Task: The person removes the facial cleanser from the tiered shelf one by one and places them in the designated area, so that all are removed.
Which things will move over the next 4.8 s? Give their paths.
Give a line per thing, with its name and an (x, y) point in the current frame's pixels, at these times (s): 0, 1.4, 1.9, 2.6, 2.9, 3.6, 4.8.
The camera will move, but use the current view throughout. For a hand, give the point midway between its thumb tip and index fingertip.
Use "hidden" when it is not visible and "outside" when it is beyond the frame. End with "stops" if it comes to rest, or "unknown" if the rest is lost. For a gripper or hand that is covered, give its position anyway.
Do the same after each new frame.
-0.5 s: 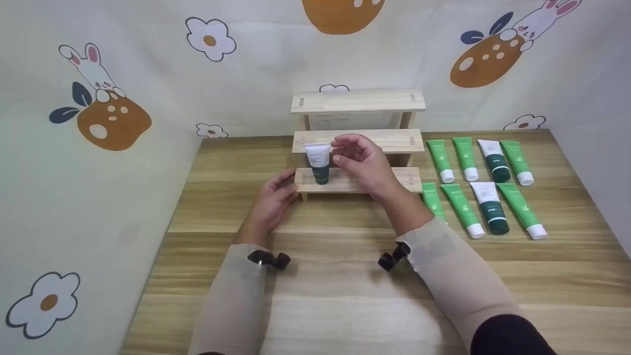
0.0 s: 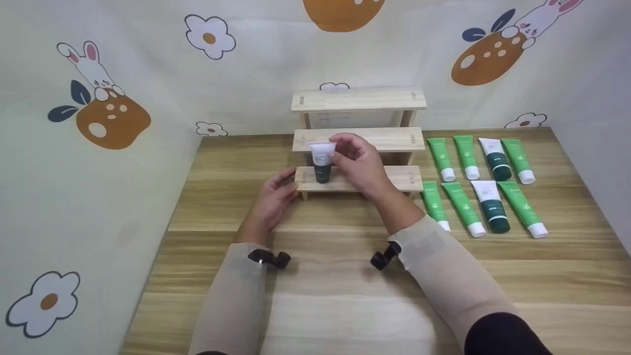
white and dark green cleanser tube: (321, 162) (431, 159) (492, 162) (550, 179) (557, 190) (550, 207) (544, 208)
right hand: (326, 151) (441, 137) (508, 136) (564, 150) (562, 160) (549, 174) unknown

